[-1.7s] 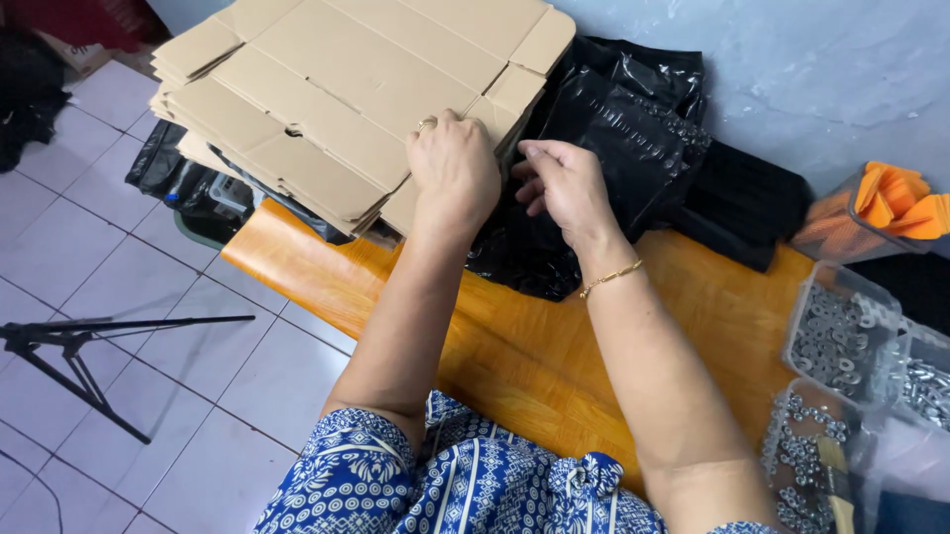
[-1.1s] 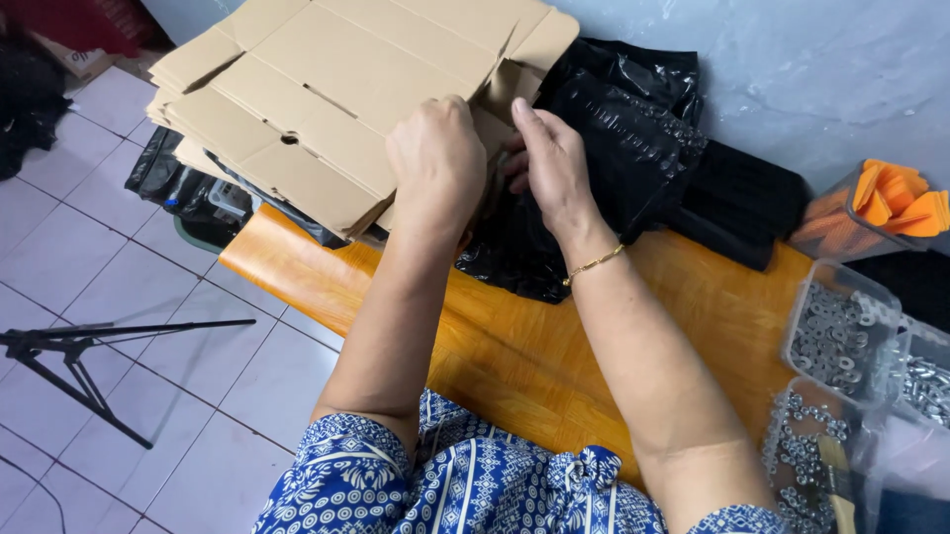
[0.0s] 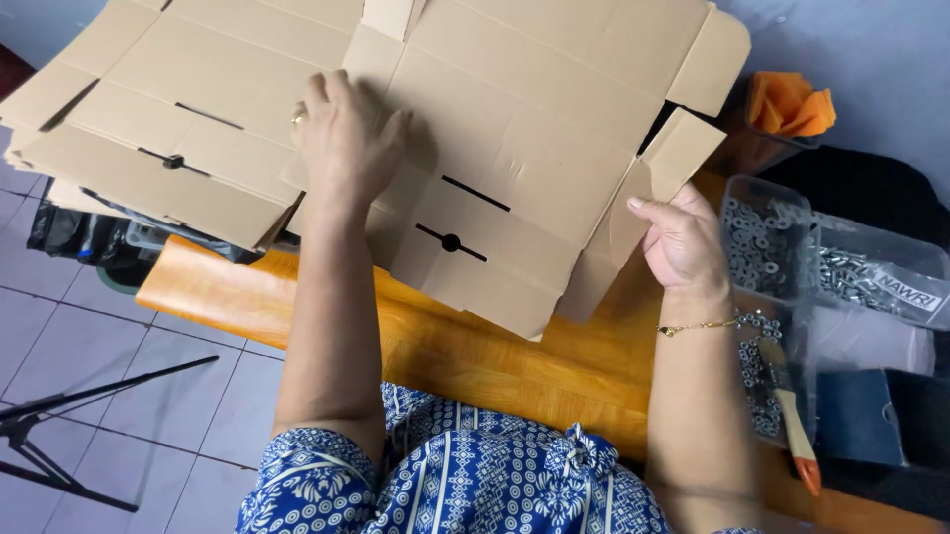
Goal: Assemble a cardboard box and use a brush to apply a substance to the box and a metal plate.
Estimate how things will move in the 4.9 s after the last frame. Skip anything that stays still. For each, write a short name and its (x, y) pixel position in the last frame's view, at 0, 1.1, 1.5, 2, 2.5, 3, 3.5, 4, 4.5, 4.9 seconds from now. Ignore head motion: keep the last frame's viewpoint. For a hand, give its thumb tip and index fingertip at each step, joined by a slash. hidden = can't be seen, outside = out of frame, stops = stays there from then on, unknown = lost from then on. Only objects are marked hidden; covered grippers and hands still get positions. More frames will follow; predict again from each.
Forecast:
flat brown cardboard box blank: (527, 133) (596, 215) (606, 215) (591, 209) (628, 189) (621, 190) (616, 203) stops
paintbrush with orange-tipped handle: (790, 415) (790, 415) (790, 415) (790, 415) (790, 415) (790, 415) (790, 415) (787, 406) (803, 306) (744, 255)
left hand: (409, 111)/(348, 87) (474, 220)/(470, 198) (495, 207)/(489, 184) (467, 217)/(477, 167) (521, 169)/(530, 120) (572, 237)/(586, 186) (577, 268)/(575, 215) (582, 261)/(566, 208) (584, 256)/(571, 200) (577, 254)/(567, 203)
right hand: (632, 204)/(643, 164) (685, 272)/(706, 218) (708, 278)/(732, 217) (701, 292)/(703, 247) (720, 262)/(741, 212) (607, 270)/(644, 221) (639, 310)/(647, 299) (792, 440)/(809, 440) (836, 307)/(859, 309) (689, 217)/(688, 216)

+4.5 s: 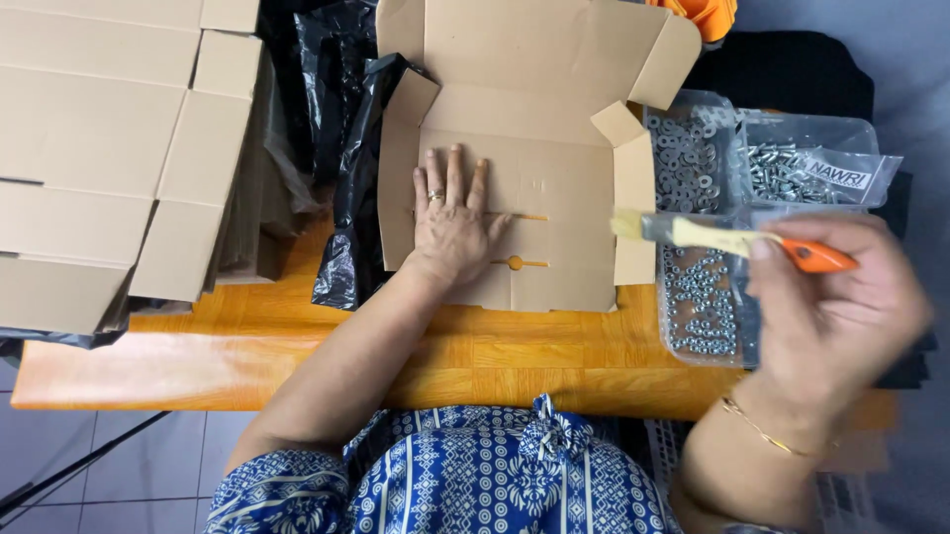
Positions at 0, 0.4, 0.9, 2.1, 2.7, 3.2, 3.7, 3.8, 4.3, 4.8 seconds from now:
paintbrush with orange-tipped handle: (727, 239) (664, 185) (616, 145) (598, 57) (527, 203) (565, 241) (611, 205) (578, 246) (574, 220) (577, 241)
left hand: (510, 217)/(482, 158) (502, 217)/(479, 163) (460, 175)/(443, 140) (468, 181)/(432, 141) (458, 179)/(432, 142) (467, 181)/(442, 146) (475, 179)/(451, 147) (477, 181)/(453, 149) (486, 184)/(456, 156) (486, 182)/(456, 159)
right hand: (760, 233)/(784, 232) (601, 155)/(601, 153) (629, 125)/(637, 108) (599, 58)/(599, 50) (531, 194)/(531, 186) (580, 237)/(572, 224) (598, 199)/(603, 191) (562, 240)/(566, 234) (565, 221)/(574, 216) (578, 211)/(580, 215)

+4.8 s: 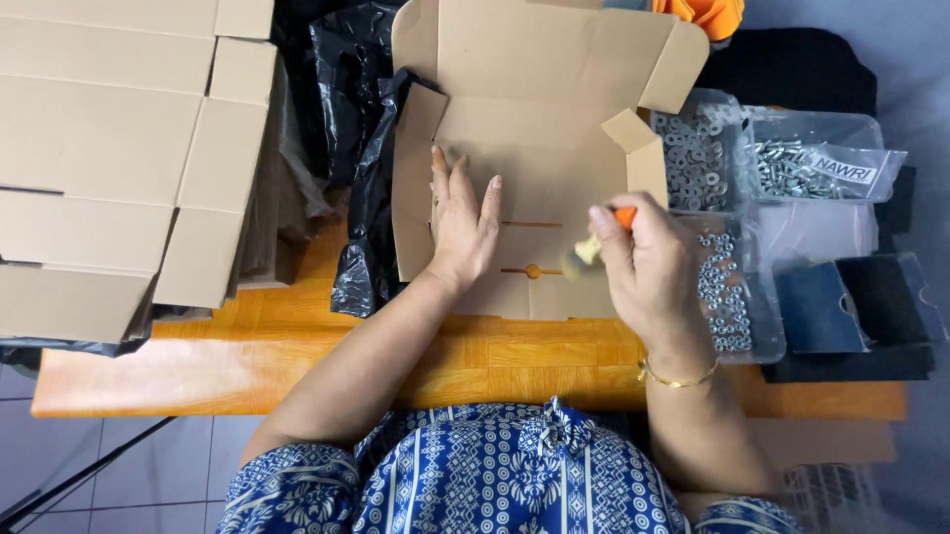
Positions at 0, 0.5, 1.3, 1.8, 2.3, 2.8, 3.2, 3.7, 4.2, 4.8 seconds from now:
paintbrush with orange-tipped handle: (595, 242) (480, 168) (505, 272) (496, 277) (502, 296) (469, 279) (614, 232) (606, 223) (589, 188) (466, 162)
left hand: (498, 183)/(466, 160) (425, 144)/(405, 137) (430, 142)/(421, 134) (445, 147)/(436, 140) (456, 153)/(448, 148) (456, 155)/(456, 151) (464, 157)/(456, 152) (462, 159)/(457, 154) (459, 158)/(437, 143) (433, 148)/(418, 140)
right hand: (595, 212)/(596, 215) (495, 162)/(483, 149) (505, 263)/(496, 258) (501, 284)/(495, 272) (502, 288)/(496, 283) (468, 285)/(460, 276) (598, 238)/(603, 236) (592, 220)/(609, 230) (578, 180)/(580, 179) (460, 152)/(456, 148)

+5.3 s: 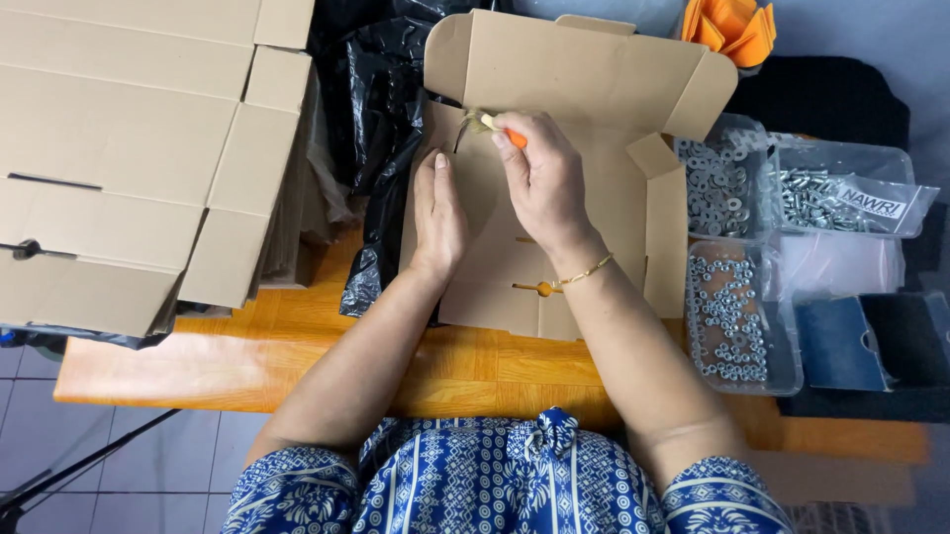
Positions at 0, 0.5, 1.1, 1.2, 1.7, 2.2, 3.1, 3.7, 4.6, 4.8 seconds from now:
paintbrush with orange-tipped handle: (494, 126) (502, 151) (612, 219) (578, 286) (524, 302) (518, 253) (457, 258) (444, 155) (529, 117) (489, 225)
left hand: (440, 159)/(440, 152) (478, 165)/(467, 157) (504, 212)/(484, 187) (504, 212)/(486, 186) (483, 168)/(477, 167) (461, 151)/(464, 170) (431, 132)/(445, 163) (447, 150)/(422, 156) (447, 186)/(408, 124) (450, 181)/(427, 127)
right hand: (497, 132)/(494, 122) (506, 151)/(504, 143) (617, 204)/(612, 202) (576, 269)/(569, 271) (536, 314)/(529, 306) (526, 265)/(518, 252) (457, 252)/(446, 246) (457, 154)/(449, 139) (545, 112)/(548, 103) (495, 223)/(494, 219)

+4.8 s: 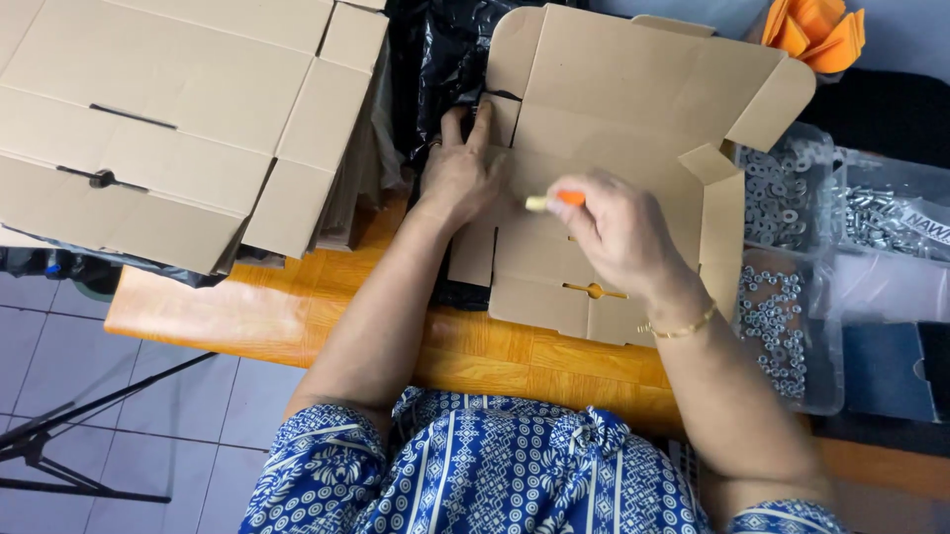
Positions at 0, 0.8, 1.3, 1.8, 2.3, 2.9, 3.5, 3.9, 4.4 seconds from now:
paintbrush with orange-tipped handle: (546, 202) (685, 270) (648, 311) (626, 323) (613, 292) (691, 195) (677, 240) (608, 269) (589, 287)
left hand: (502, 158)/(484, 101) (530, 172)/(500, 113) (544, 178)/(499, 114) (542, 179)/(500, 116) (543, 178)/(500, 116) (543, 180)/(499, 118) (543, 182)/(502, 120) (540, 183)/(501, 119) (538, 188)/(515, 128)
right hand: (553, 200)/(552, 197) (699, 263)/(701, 265) (661, 308)/(666, 305) (648, 323)/(647, 311) (618, 305)/(619, 295) (684, 200)/(691, 190) (665, 245)/(673, 244) (598, 274)/(605, 265) (600, 275)/(591, 272)

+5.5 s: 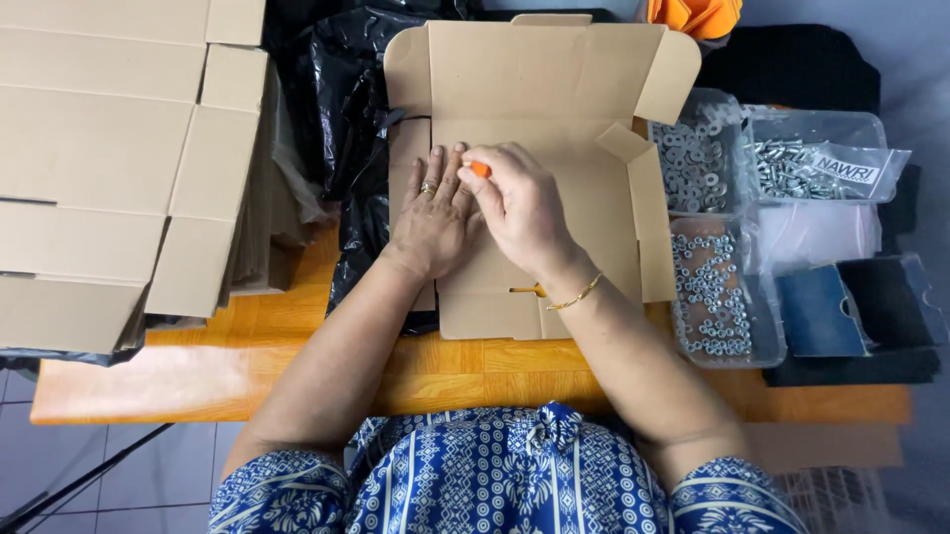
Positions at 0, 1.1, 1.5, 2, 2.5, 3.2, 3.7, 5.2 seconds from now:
paintbrush with orange-tipped handle: (477, 169) (495, 187) (546, 223) (624, 231) (651, 249) (546, 273) (537, 213) (443, 89)
left hand: (490, 217)/(475, 168) (494, 219)/(463, 165) (495, 218)/(464, 164) (494, 217)/(462, 166) (492, 215)/(461, 161) (494, 217)/(462, 165) (478, 208)/(462, 161) (519, 284)/(472, 218)
right hand: (461, 170)/(464, 159) (499, 200)/(489, 182) (528, 233)/(531, 221) (608, 244)/(610, 232) (646, 260)/(641, 240) (567, 283)/(558, 266) (535, 225)/(535, 212) (439, 64)/(437, 67)

